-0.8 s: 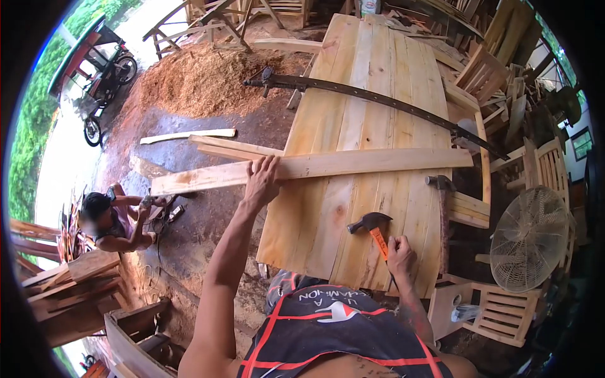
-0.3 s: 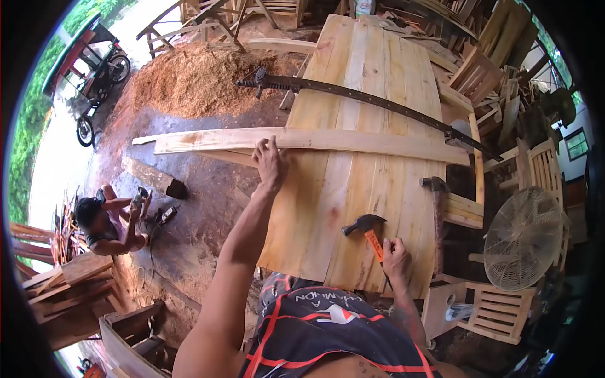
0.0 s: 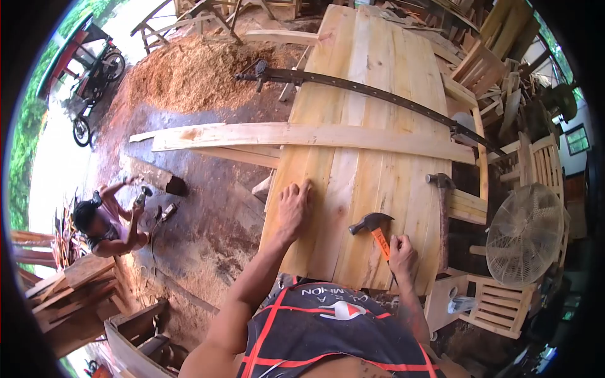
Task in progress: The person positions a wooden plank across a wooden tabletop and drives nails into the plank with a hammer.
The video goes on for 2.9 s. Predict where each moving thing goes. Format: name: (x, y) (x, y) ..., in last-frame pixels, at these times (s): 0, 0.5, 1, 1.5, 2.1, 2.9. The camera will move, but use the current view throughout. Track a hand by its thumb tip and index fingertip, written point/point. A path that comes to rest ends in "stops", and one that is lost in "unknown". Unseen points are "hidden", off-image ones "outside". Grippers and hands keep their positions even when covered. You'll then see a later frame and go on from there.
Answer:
claw hammer with orange handle: (379, 238) (379, 238) (379, 238) (379, 238) (378, 238) (324, 232)
left hand: (311, 193)/(307, 180) (311, 191)/(308, 177) (312, 238)/(309, 220) (311, 246)/(306, 229) (269, 248)/(257, 230) (172, 185)/(175, 182)
right hand: (394, 237)/(397, 244) (394, 236)/(397, 244) (393, 238)/(396, 246) (378, 245)/(390, 246) (372, 245)/(388, 253) (317, 237)/(336, 239)

